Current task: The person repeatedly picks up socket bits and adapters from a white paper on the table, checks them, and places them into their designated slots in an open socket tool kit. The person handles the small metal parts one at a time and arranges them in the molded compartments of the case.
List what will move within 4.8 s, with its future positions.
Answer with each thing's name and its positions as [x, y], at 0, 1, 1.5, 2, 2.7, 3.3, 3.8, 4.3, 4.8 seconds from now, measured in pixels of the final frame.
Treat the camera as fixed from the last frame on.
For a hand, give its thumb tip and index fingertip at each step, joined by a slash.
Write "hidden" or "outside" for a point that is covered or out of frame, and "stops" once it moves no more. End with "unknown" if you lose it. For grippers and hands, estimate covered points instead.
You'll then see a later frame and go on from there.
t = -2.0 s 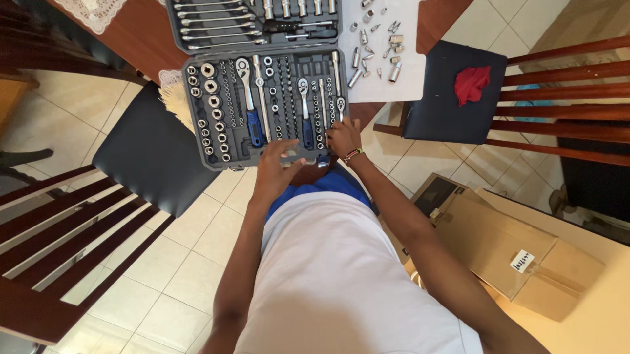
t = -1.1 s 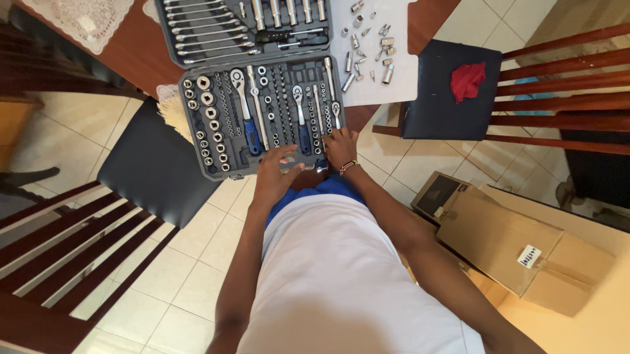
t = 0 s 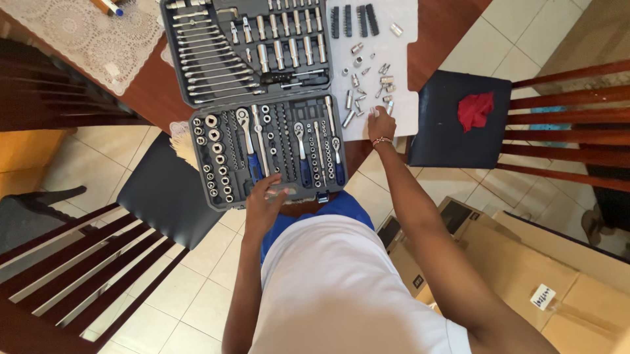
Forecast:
small chrome bit socket: [390, 88] [392, 84] [385, 88] [322, 167] [297, 189] [307, 207] [308, 224] [305, 220] [299, 218]
left hand: [287, 192]/[279, 174] [293, 175]/[284, 160] [297, 177]/[290, 163] [319, 173]/[320, 157] [298, 193]/[298, 179] [311, 211]/[309, 199] [314, 230]/[309, 218] [310, 226]/[308, 213] [306, 222]/[305, 209]
right hand: [370, 115]/[376, 109] [392, 81]/[398, 80] [383, 94]/[389, 87] [328, 172]/[332, 161] [312, 188]/[315, 176] [323, 205]/[321, 193] [324, 216]/[323, 211] [320, 216]/[319, 209] [316, 211]/[316, 206]

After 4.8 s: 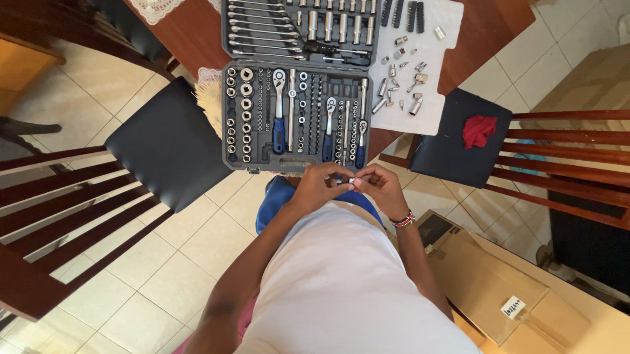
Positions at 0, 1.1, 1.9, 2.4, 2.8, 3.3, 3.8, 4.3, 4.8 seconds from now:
small chrome bit socket: [350, 181] [355, 171] [329, 158] [325, 150] [325, 151] [317, 151] [314, 148] [319, 144] [325, 137]
left hand: [350, 188]/[350, 176] [351, 176]/[351, 165] [346, 154]/[346, 146] [340, 145]/[338, 138] [339, 144]/[337, 138] [333, 145]/[331, 137] [329, 140]/[327, 133] [335, 137]/[332, 131] [340, 132]/[337, 127]
right hand: [358, 181]/[356, 178] [361, 175]/[359, 168] [430, 81]/[434, 83] [412, 76]/[413, 77] [416, 79]/[415, 76] [425, 84]/[426, 77] [424, 79]/[425, 69] [433, 91]/[437, 86] [435, 56]/[443, 51]

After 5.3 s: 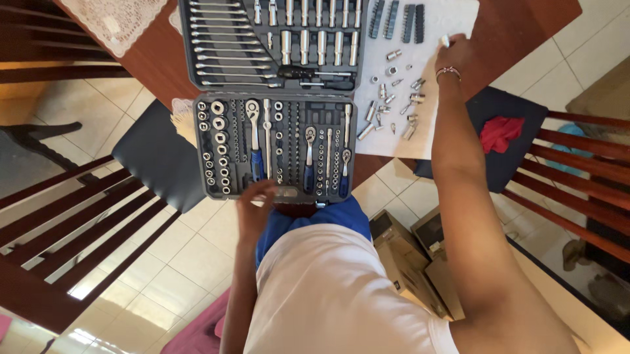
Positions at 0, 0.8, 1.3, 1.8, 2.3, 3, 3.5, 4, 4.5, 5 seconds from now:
medium chrome socket: [446, 40] [311, 204] [273, 249] [273, 256] [284, 261] [287, 258] [312, 245] [293, 247] [286, 247] [289, 241]
left hand: [273, 190]/[271, 182] [295, 202]/[300, 203] [267, 249]/[273, 239] [274, 264]/[268, 249] [281, 267]/[276, 257] [280, 267]/[280, 255] [254, 245]/[256, 236] [283, 252]/[290, 240] [283, 263]/[282, 242] [290, 256]/[282, 238]
right hand: [440, 43]/[448, 40] [319, 205]/[319, 195] [282, 248]/[282, 230] [284, 250]/[279, 231] [291, 256]/[285, 241] [297, 254]/[294, 238] [319, 246]/[317, 232] [297, 249]/[295, 236] [289, 250]/[288, 237] [291, 246]/[289, 232]

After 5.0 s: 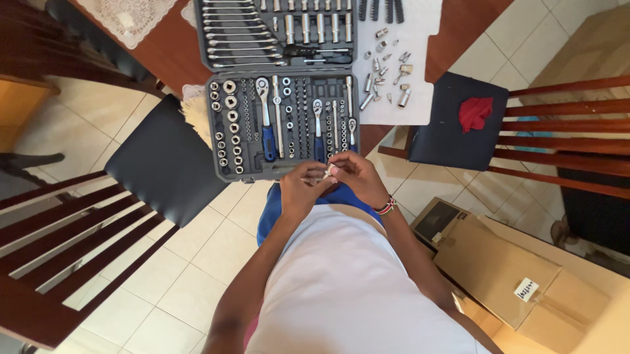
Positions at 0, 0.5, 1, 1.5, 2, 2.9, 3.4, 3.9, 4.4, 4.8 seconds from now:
small chrome bit socket: hidden [319, 162] [319, 148] [311, 151] [317, 149] [331, 158] hidden hidden hidden hidden
medium chrome socket: [330, 171] [345, 160] [399, 90] [410, 42] stops
large chrome socket: [406, 68] [406, 68] [406, 68] [406, 68] [409, 74] [367, 128] [344, 148] [345, 153] [346, 160] [341, 162]
left hand: [335, 179]/[324, 166] [344, 156]/[334, 151] [337, 141]/[332, 132] [327, 140]/[321, 133] [332, 141]/[326, 135] [350, 152]/[343, 136] [347, 158]/[339, 141] [350, 165]/[342, 146] [347, 171]/[343, 152] [345, 171]/[340, 152]
right hand: [335, 170]/[330, 161] [342, 165]/[340, 156] [397, 89]/[400, 86] [406, 40]/[409, 35] [404, 71]/[417, 72] [366, 137]/[377, 124] [351, 158]/[356, 139] [356, 155]/[352, 142] [354, 159]/[351, 149] [349, 162]/[346, 150]

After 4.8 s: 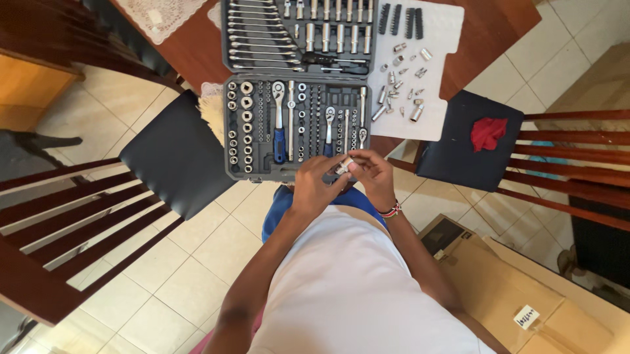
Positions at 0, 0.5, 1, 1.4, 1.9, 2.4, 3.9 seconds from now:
large chrome socket: [345, 165] [354, 163] [358, 156] [356, 150] [352, 156] [331, 143] [332, 150]
short chrome socket: [398, 61] [398, 61] [398, 61] [398, 61] [402, 68] [395, 68] [346, 160]
left hand: [347, 175]/[344, 155] [353, 171]/[352, 153] [357, 166]/[355, 146] [363, 155]/[358, 137] [356, 161]/[351, 146] [336, 146]/[334, 131] [338, 160]/[333, 140]
right hand: [353, 166]/[351, 153] [359, 171]/[364, 153] [363, 161]/[368, 144] [368, 152]/[362, 143] [396, 72]/[409, 61] [403, 67]/[405, 67] [356, 170]/[361, 154]

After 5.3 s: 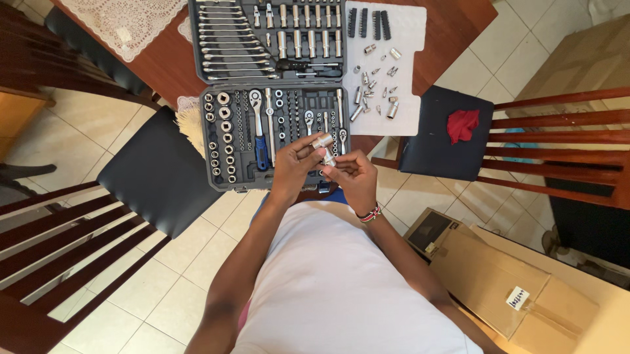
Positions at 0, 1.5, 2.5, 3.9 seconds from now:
large chrome socket: [322, 142] [331, 147] [334, 146] [315, 162]
short chrome socket: [329, 158] [220, 178] stops
left hand: [322, 150]/[322, 134] [228, 178]/[219, 174] [230, 181]/[222, 174] [311, 165]/[314, 154]
right hand: [329, 168]/[337, 161] [341, 146]/[333, 143] [343, 146]/[336, 142] [325, 158]/[322, 164]

